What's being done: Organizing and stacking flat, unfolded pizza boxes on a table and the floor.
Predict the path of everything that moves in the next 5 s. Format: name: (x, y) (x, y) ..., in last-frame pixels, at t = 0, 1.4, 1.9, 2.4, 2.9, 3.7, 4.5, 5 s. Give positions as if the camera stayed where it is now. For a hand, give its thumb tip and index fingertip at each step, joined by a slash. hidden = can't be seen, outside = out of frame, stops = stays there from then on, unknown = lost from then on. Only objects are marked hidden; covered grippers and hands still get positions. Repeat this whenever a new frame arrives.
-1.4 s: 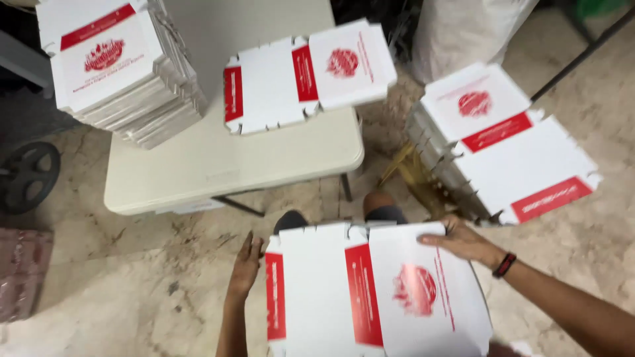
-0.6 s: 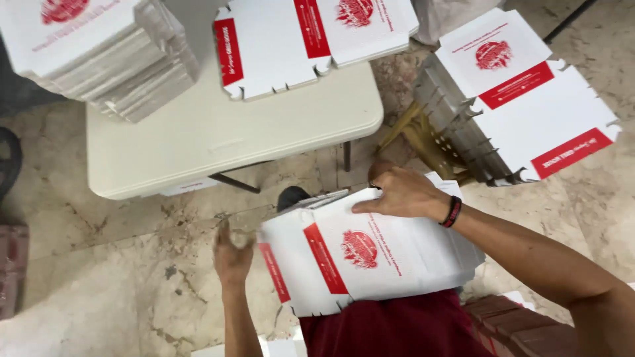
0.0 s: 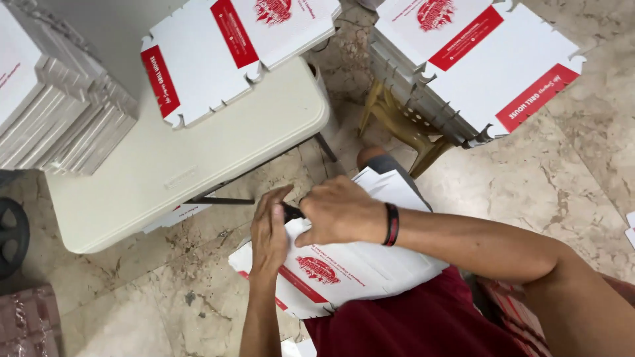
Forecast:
bundle of flat white and red pizza boxes: (337, 260) (345, 261) (346, 256) (346, 257) (344, 255) (346, 251) (343, 244) (341, 247)
left hand: (272, 206)/(296, 202) (242, 253)/(263, 273) (247, 253)/(268, 274) (244, 256)/(267, 273) (248, 253)/(267, 272) (250, 249)/(267, 270) (252, 243)/(263, 265) (256, 243)/(265, 266)
right hand: (294, 243)/(324, 225) (384, 237)/(352, 199) (392, 264)/(355, 229) (381, 256)/(352, 229) (377, 259)/(347, 229) (372, 226)/(347, 201) (372, 251)/(347, 215) (367, 212)/(347, 209)

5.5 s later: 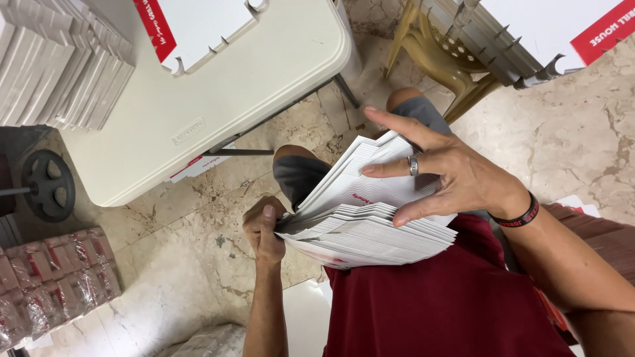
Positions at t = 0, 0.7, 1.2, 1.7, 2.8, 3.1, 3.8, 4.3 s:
bundle of flat white and red pizza boxes: (362, 213) (355, 216) (353, 210) (347, 215) (349, 217) (339, 222) (339, 219) (333, 223)
right hand: (395, 224)/(370, 173) (388, 237)/(360, 187) (379, 212)/(358, 179) (384, 236)/(359, 186) (377, 234)/(354, 201) (356, 203)/(338, 195) (359, 226)/(341, 200) (356, 247)/(331, 204)

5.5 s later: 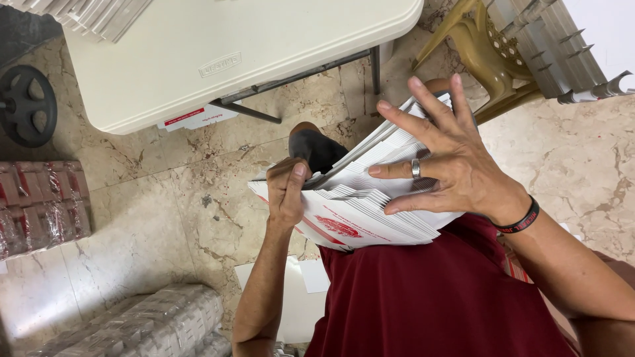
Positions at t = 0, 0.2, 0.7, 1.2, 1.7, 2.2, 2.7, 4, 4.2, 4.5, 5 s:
bundle of flat white and red pizza boxes: (359, 193) (361, 193) (357, 194) (358, 194) (359, 192) (357, 193) (373, 180) (391, 167) (394, 145) (417, 144) (497, 124)
left hand: (299, 165)/(303, 188) (299, 165)/(303, 188) (300, 165)/(305, 187) (301, 164)/(307, 186) (302, 165)/(307, 187) (303, 163)/(308, 186) (359, 102)/(358, 132) (313, 168)/(308, 169) (299, 164)/(289, 170) (325, 149)/(313, 142) (337, 114)/(338, 95)
right hand: (378, 211)/(366, 172) (379, 209)/(367, 173) (376, 194)/(359, 176) (373, 209)/(361, 174) (373, 205)/(363, 175) (372, 190)/(365, 171) (417, 136)/(448, 84) (474, 155)/(474, 136) (496, 148)/(504, 123) (528, 134)/(519, 120) (631, 158)/outside

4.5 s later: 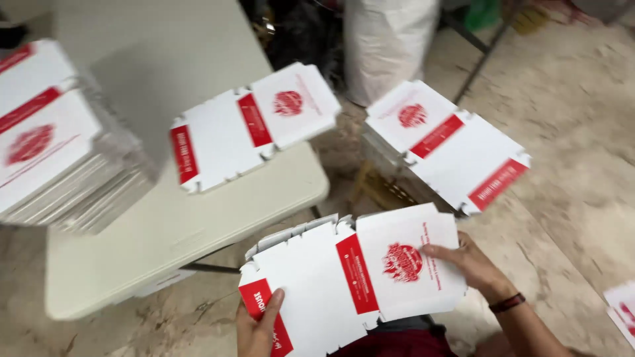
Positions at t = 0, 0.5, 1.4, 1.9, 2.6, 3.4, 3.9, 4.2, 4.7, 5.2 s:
bundle of flat white and red pizza boxes: (352, 276) (401, 251) (203, 167) (209, 167) (219, 168) (468, 114) (443, 139) (442, 142) (447, 140) (436, 145)
left hand: (279, 293)/(269, 289) (285, 262)/(284, 247) (133, 207)/(71, 185) (129, 211)/(81, 192) (127, 215)/(97, 199) (402, 60)/(405, 54) (402, 97)/(394, 96) (417, 78)/(390, 92) (406, 86)/(382, 105) (295, 132)/(290, 118)
right hand: (426, 255)/(419, 245) (491, 261)/(496, 239) (304, 142)/(325, 93) (315, 137)/(322, 117) (326, 126)/(325, 125) (567, 164)/(569, 169) (522, 176)/(520, 186) (527, 179)/(507, 208) (499, 175)/(511, 206) (475, 179)/(460, 176)

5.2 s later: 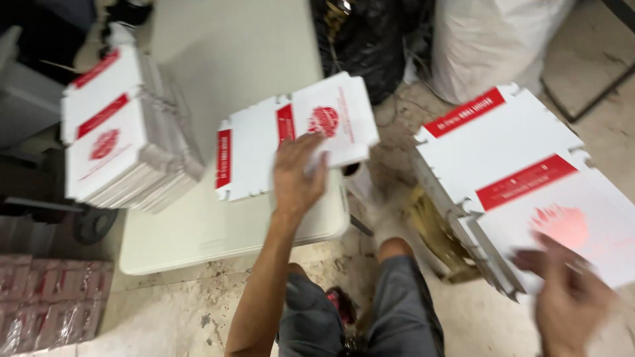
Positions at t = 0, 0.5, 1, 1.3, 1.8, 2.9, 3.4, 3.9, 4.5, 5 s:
bundle of flat white and red pizza boxes: (288, 134) (306, 145) (248, 171) (250, 174) (264, 250) hidden outside outside outside outside
left hand: (326, 154)/(323, 139) (250, 153)/(244, 154) (185, 198)/(181, 187) (202, 195)/(197, 192) (198, 253)/(210, 246) (275, 331)/(260, 316) (270, 309)/(279, 333) (249, 318)/(264, 344) (246, 323)/(259, 350) (246, 324)/(258, 352)
right hand: (560, 249)/(540, 235) (358, 106)/(380, 101) (345, 135)/(356, 116) (343, 133)/(348, 115) (361, 173)/(374, 148) unknown

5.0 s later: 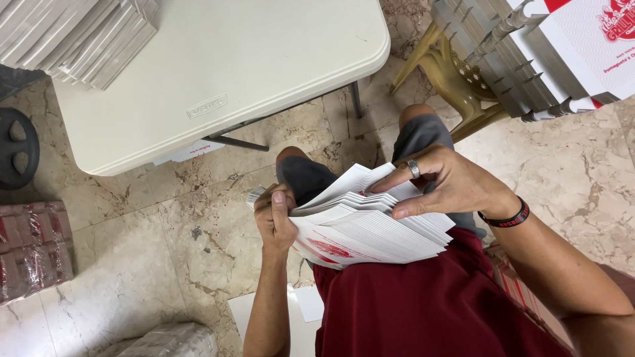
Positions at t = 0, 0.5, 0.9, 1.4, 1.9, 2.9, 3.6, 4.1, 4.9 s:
bundle of flat white and red pizza boxes: (359, 220) (358, 220) (353, 226) (354, 224) (350, 223) (342, 221) stops
left hand: (275, 192)/(292, 219) (276, 193)/(293, 219) (278, 194)/(295, 220) (279, 194)/(295, 220) (281, 193)/(297, 218) (286, 191)/(290, 216) (287, 190)/(293, 215) (289, 190)/(293, 215) (292, 179)/(301, 205)
right hand: (391, 218)/(372, 190) (392, 213)/(374, 190) (391, 227)/(361, 207) (382, 214)/(363, 191) (382, 232)/(363, 191) (378, 237)/(360, 188) (371, 200)/(358, 190) (367, 228)/(353, 194) (368, 224)/(375, 155)

